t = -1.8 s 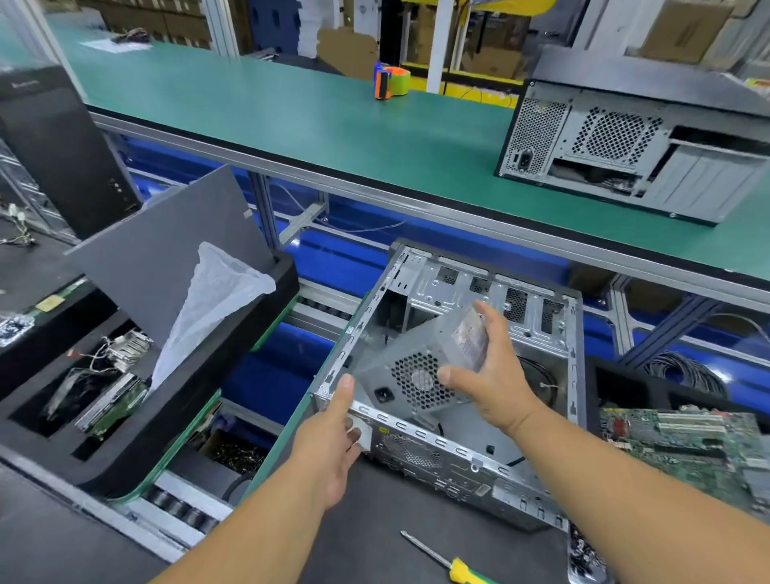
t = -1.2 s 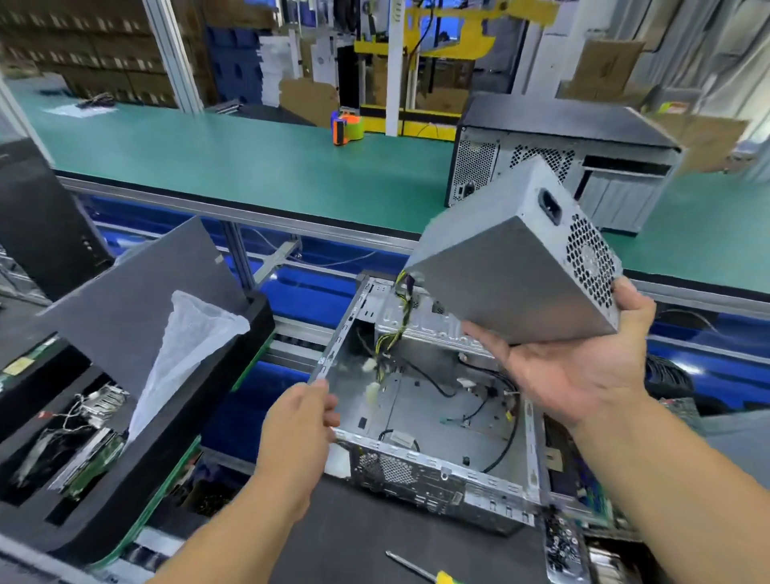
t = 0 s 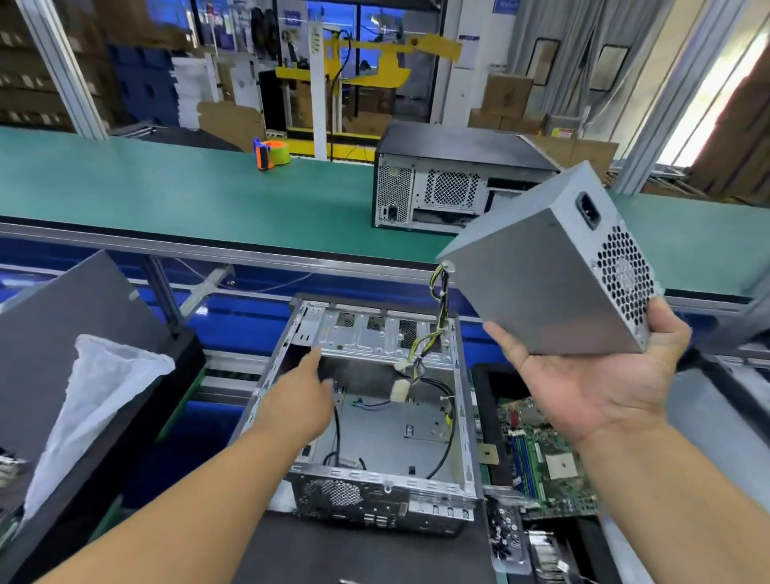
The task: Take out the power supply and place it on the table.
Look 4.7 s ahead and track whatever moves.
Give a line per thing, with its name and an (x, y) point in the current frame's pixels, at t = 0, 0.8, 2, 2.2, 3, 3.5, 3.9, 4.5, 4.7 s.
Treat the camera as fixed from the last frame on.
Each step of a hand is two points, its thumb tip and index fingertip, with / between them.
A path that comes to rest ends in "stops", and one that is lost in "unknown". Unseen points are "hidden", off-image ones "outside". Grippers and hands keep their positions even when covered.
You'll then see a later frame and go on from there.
grey metal power supply: (551, 265) (343, 376) (196, 482) (181, 473) (171, 494) (174, 509) (204, 507) (244, 511) (251, 511)
open computer case: (371, 415) (371, 415) (384, 417) (386, 418) (401, 348) (380, 341) (407, 326) (403, 325) (396, 321)
left hand: (325, 378)/(315, 343) (296, 341)/(329, 355) (197, 508)/(137, 418) (182, 505)/(127, 408) (59, 521)/(95, 364) (98, 500)/(120, 399) (142, 500)/(162, 416) (208, 495)/(206, 425) (211, 492)/(217, 427)
right hand: (644, 295)/(568, 263) (407, 425)/(408, 309) unknown

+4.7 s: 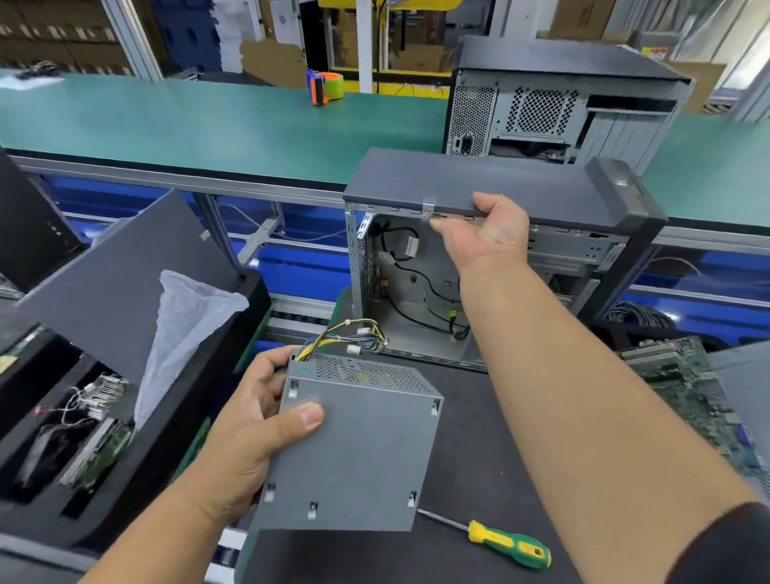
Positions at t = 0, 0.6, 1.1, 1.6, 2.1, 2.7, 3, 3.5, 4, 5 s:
grey metal power supply: (351, 440) (378, 419) (456, 420) (429, 435) (414, 450) (407, 470) (434, 475) (415, 506) (434, 458) (434, 464)
open computer case: (487, 259) (471, 265) stops
green and yellow screwdriver: (485, 535) (485, 535) (485, 535) (485, 535) (488, 542) (541, 440) (503, 381) (454, 408) (452, 369) (521, 474)
left hand: (316, 418)/(309, 358) (339, 383)/(356, 373) (392, 375)/(426, 392) (429, 409)/(423, 406) (380, 421)/(396, 427) (371, 440)/(387, 451) (412, 452)/(417, 453) (386, 483)/(389, 474) (400, 431)/(403, 419) (341, 486)/(357, 479)
right hand: (457, 201)/(463, 193) (477, 302)/(472, 294) (510, 400)/(414, 421) (424, 454)/(483, 400) (492, 563)/(497, 530) (516, 450)/(513, 456) (488, 394)/(486, 393) (462, 439)/(437, 414) (455, 396)/(439, 381) (500, 486)/(499, 492)

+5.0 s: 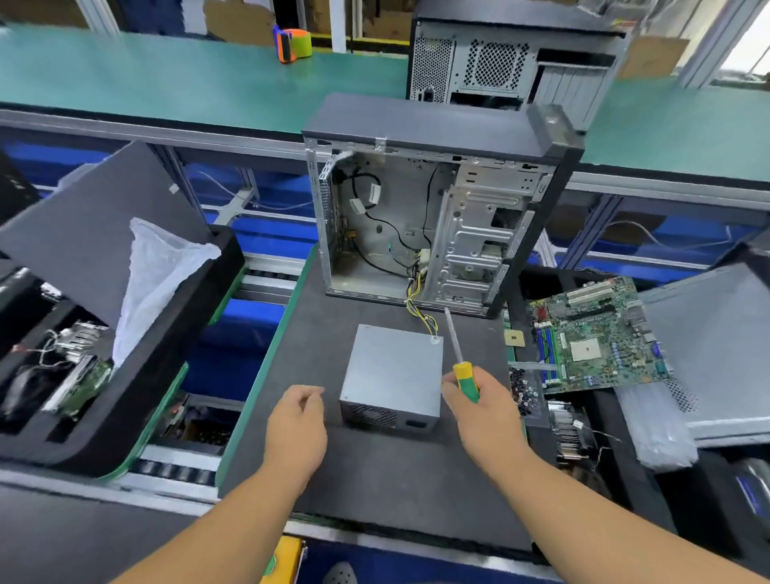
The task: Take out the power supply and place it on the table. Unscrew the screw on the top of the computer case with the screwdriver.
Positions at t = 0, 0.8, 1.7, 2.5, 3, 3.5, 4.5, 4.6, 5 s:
green and yellow screwdriver: (463, 372) (301, 546) (353, 456) (731, 377) outside outside outside outside outside
left hand: (311, 397)/(325, 391) outside/(245, 565) (312, 424)/(333, 410) (534, 334)/(555, 318) (761, 368)/outside outside outside outside outside
right hand: (448, 387)/(446, 390) (323, 520)/(318, 533) (354, 434)/(351, 444) (576, 352)/(556, 355) outside outside outside outside outside

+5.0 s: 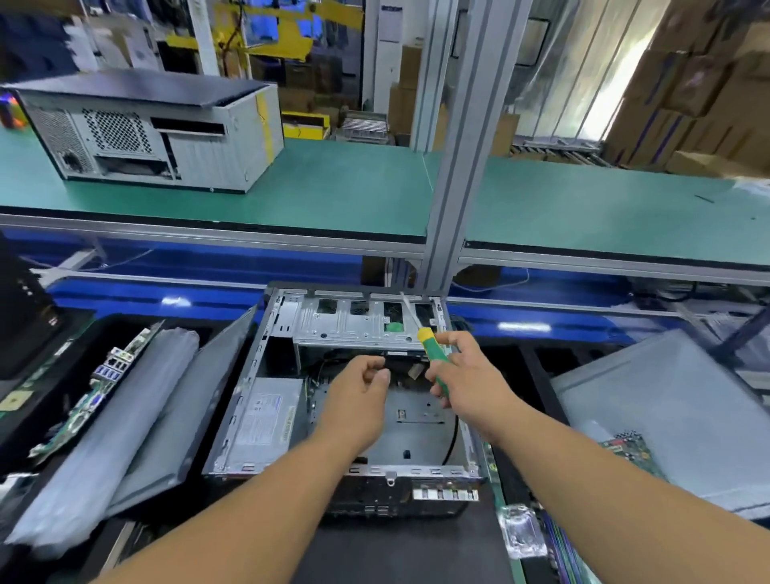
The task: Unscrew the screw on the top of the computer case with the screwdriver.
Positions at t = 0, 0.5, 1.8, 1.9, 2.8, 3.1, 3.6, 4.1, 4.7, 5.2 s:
green and yellow screwdriver: (428, 338) (414, 291) (390, 279) stops
left hand: (382, 370)/(384, 360) (380, 329)/(371, 308) (385, 312)/(382, 318) (386, 313)/(382, 317) (390, 308)/(380, 318) (392, 309)/(382, 317) (389, 306)/(387, 316) (387, 305)/(390, 308) stops
right hand: (432, 367)/(430, 342) (414, 284)/(422, 274) (375, 260)/(390, 253) (379, 271)/(380, 263) (377, 250)/(381, 256) (386, 252)/(388, 255) (380, 243)/(400, 247) (373, 258)/(375, 255) (371, 251)/(386, 248) (375, 249)/(390, 250)

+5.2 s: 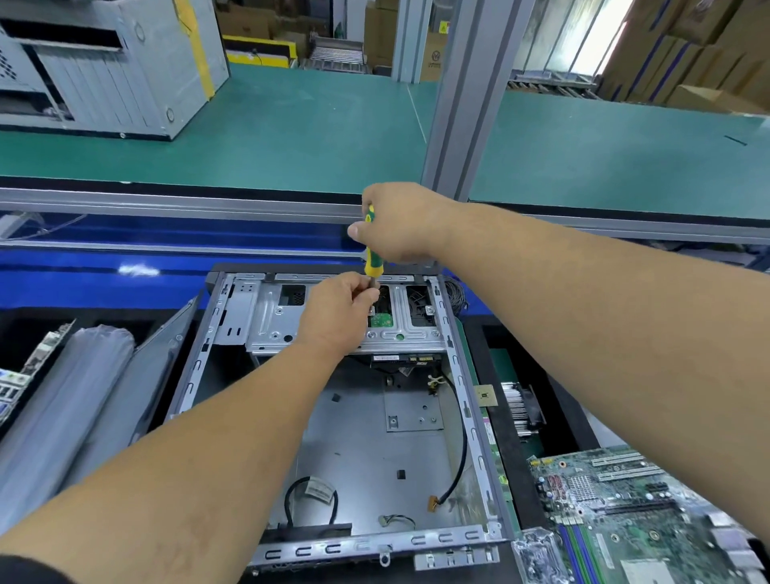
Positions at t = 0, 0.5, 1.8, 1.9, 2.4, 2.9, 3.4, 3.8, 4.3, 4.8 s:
green and yellow screwdriver: (374, 261) (376, 265) (372, 270) (374, 265) (372, 263) (379, 264) (392, 249) (441, 259) (443, 267) (404, 269)
left hand: (373, 290)/(374, 290) (374, 289)/(374, 290) (380, 292)/(372, 293) (372, 292)/(375, 291) (373, 293)/(373, 295) (378, 303)/(373, 287) (366, 305)/(368, 314) (361, 292)/(364, 299) (347, 290)/(354, 289) (304, 286)/(323, 286)
right hand: (351, 221)/(373, 221) (350, 220)/(372, 216) (357, 233)/(364, 229) (385, 237)/(369, 235) (379, 239)/(355, 235) (376, 232)/(370, 224) (404, 224)/(384, 219) (454, 238)/(436, 232) (455, 242)/(437, 241) (418, 249)/(396, 248)

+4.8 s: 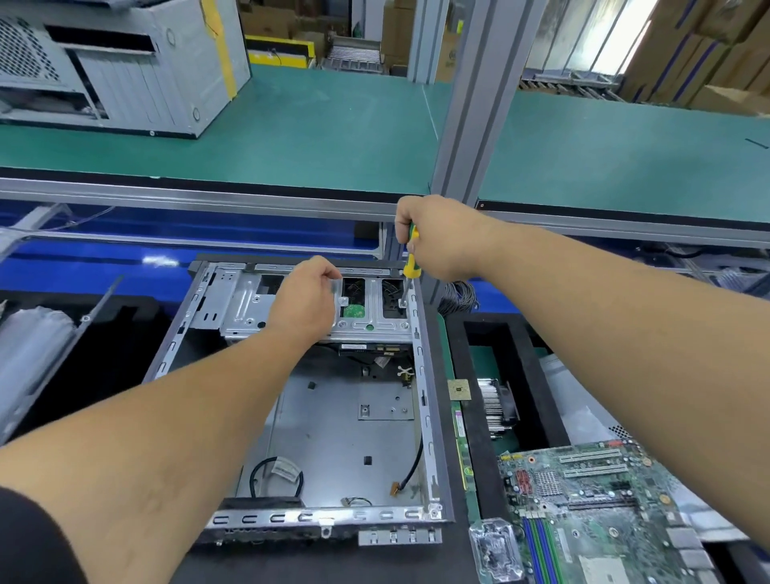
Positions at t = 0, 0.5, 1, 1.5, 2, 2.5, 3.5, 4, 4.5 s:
green and yellow screwdriver: (413, 264) (337, 260) (207, 251) (93, 245) outside outside outside outside outside
left hand: (317, 278)/(335, 278) (315, 287)/(323, 285) (243, 289)/(241, 294) (158, 284)/(155, 289) (63, 282)/(64, 288) outside outside outside outside
right hand: (427, 244)/(406, 243) (347, 242)/(331, 235) (218, 232)/(196, 225) (97, 221)/(82, 215) outside outside outside outside outside

